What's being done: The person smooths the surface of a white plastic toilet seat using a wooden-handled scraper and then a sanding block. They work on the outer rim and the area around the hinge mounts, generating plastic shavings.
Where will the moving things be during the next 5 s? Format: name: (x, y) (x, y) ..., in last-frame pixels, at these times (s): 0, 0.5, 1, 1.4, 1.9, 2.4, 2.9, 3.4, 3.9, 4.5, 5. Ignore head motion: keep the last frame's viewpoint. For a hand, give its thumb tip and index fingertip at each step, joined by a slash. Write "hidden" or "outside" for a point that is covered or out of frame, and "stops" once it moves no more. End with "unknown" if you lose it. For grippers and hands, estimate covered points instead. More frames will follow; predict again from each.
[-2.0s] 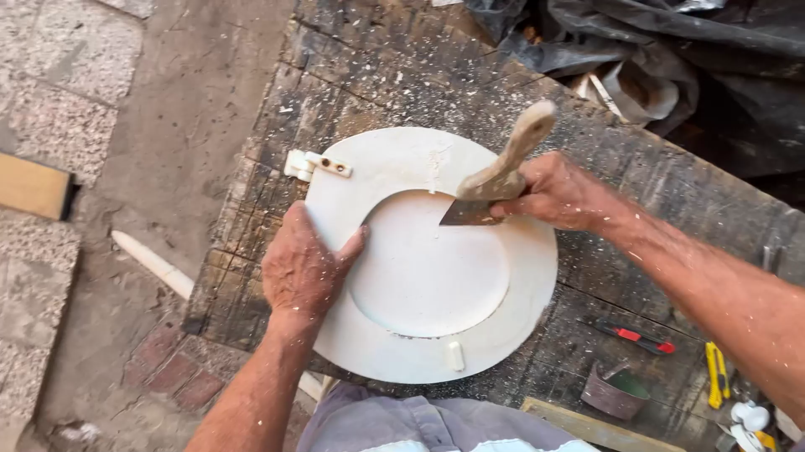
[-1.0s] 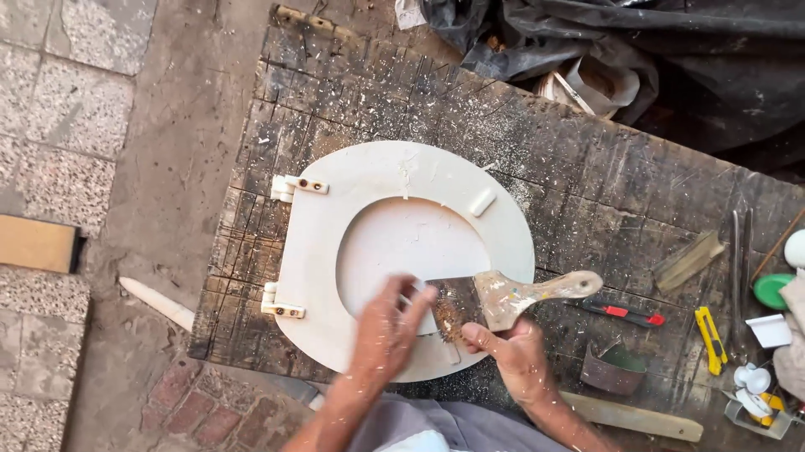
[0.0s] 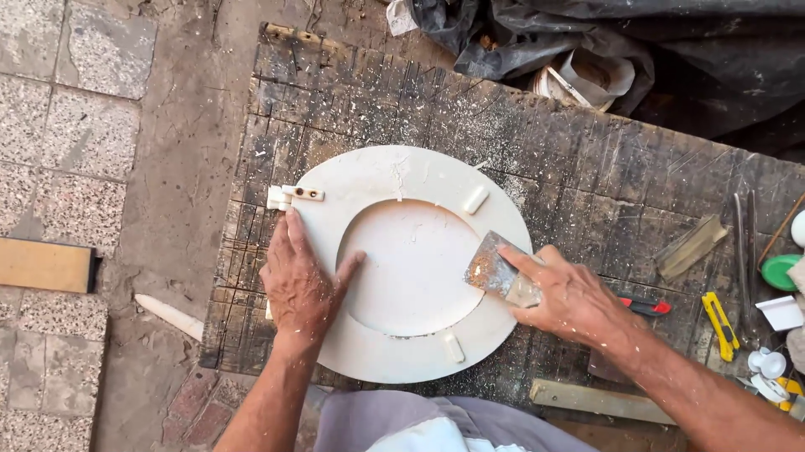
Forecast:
wooden-handled metal scraper: (522, 284) (499, 265) (499, 268) (498, 264) (483, 252) (488, 261) (505, 274) (493, 264) (497, 270) stops
right hand: (518, 313)/(504, 249) (503, 292)/(480, 234) (491, 296)/(492, 235) (500, 288)/(483, 227) (473, 281)/(465, 216) (480, 288)/(471, 227) (503, 297)/(486, 237) (492, 284)/(470, 223) (497, 290)/(478, 232) (505, 297)/(480, 234) (502, 285)/(475, 230)

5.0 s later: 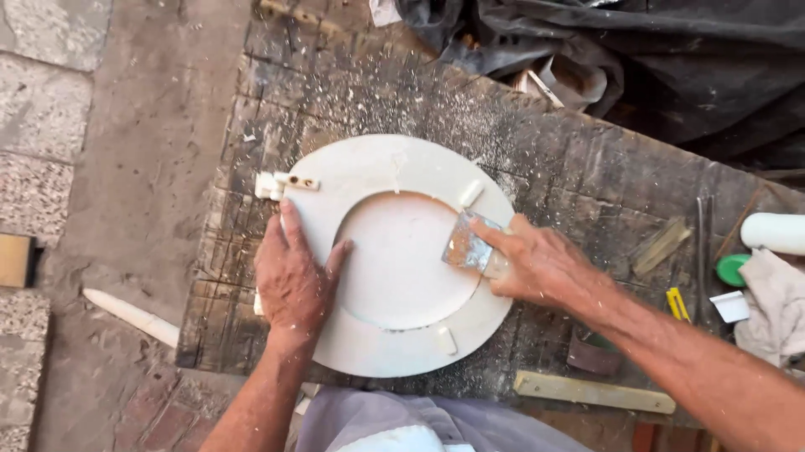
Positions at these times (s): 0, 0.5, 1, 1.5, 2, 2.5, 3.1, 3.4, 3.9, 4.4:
wooden-handled metal scraper: (496, 261) (485, 281) (493, 278) (463, 134) (423, 148) (411, 169) (427, 128) (443, 143) (489, 96) (520, 122)
left hand: (349, 241)/(283, 198) (356, 247)/(285, 202) (437, 309)/(446, 312) (363, 261)/(275, 219) (343, 247)/(274, 215) (341, 247)/(274, 219) (344, 246)/(277, 216) stops
right hand: (498, 280)/(471, 225) (487, 305)/(463, 249) (513, 262)/(479, 282) (460, 174)/(453, 163) (436, 179)/(417, 168) (435, 195)/(417, 191) (440, 167)/(427, 157) (448, 185)/(438, 175) (467, 144)/(465, 119) (490, 162)/(493, 140)

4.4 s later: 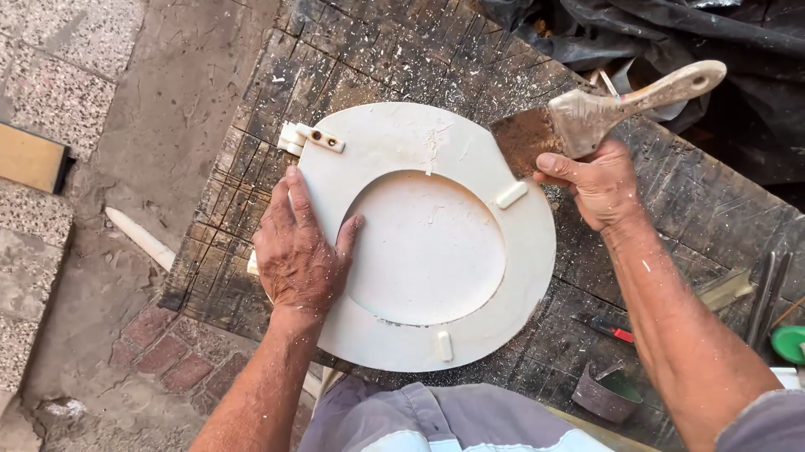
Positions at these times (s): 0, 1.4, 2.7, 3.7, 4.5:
wooden-handled metal scraper: (586, 121) (549, 124) (510, 166) (562, 201) (554, 214)
right hand: (540, 161)/(549, 137) (517, 165)/(520, 149) (486, 205)/(474, 183) (532, 229)/(532, 220) (536, 247)/(539, 249)

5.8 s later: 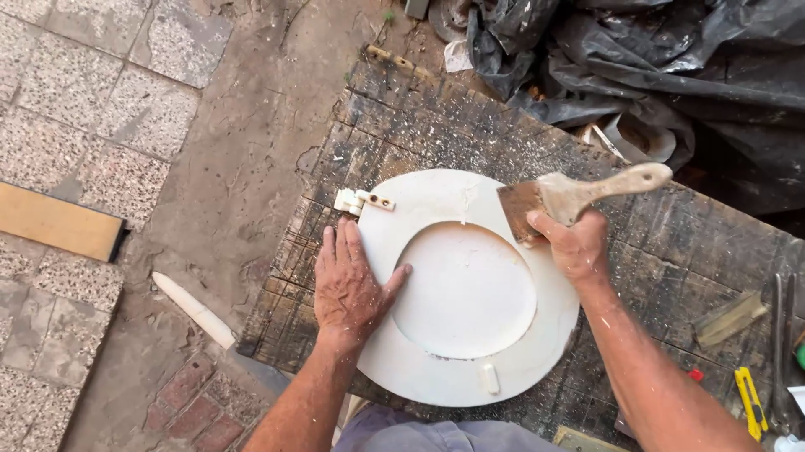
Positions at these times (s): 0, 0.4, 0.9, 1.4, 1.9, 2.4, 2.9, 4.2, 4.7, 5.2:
wooden-handled metal scraper: (566, 197) (556, 185) (523, 174) (483, 143) (543, 163) (553, 162) (455, 143) (477, 145) (489, 151) (445, 157)
right hand: (525, 221)/(532, 213) (516, 205)/(523, 207) (497, 194)/(498, 194) (462, 165)/(467, 168) (517, 177)/(513, 181) (505, 183)/(520, 178) (483, 179)/(495, 170) (479, 155)/(493, 153) (406, 183)/(417, 182) (427, 184)/(436, 174)

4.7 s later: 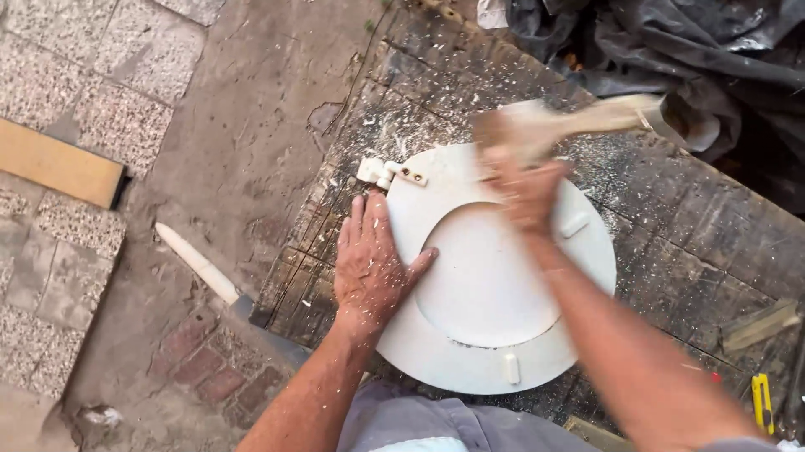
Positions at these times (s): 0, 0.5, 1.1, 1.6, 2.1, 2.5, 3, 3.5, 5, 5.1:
wooden-handled metal scraper: (538, 131) (485, 132) (521, 136) (501, 139) (569, 137) (594, 152) (583, 170) (540, 170) (586, 168) (547, 168)
right hand: (440, 158)/(452, 158) (461, 161)/(473, 150) (453, 170)/(464, 164) (458, 170)/(470, 163) (518, 158)/(527, 175) (539, 173)/(549, 172) (538, 180)/(531, 196) (490, 184)/(498, 184) (536, 187)/(538, 190) (500, 180)/(507, 186)

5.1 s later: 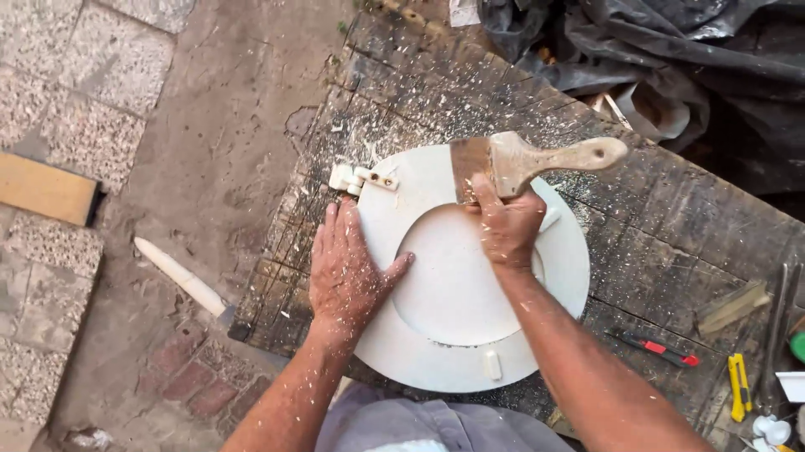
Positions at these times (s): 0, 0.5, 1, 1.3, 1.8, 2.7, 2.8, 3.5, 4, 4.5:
wooden-handled metal scraper: (517, 163) (542, 146) (452, 173) (448, 176) (504, 142) (498, 148) (486, 170) (510, 153) (541, 116) (487, 120)
right hand: (472, 178)/(479, 183) (499, 169)/(510, 161) (418, 196)/(428, 189) (414, 189)/(420, 209) (457, 161)/(464, 160) (458, 190)/(469, 169) (448, 202)/(458, 174) (477, 198)/(501, 137) (538, 133)/(524, 85) (492, 114)/(474, 93)

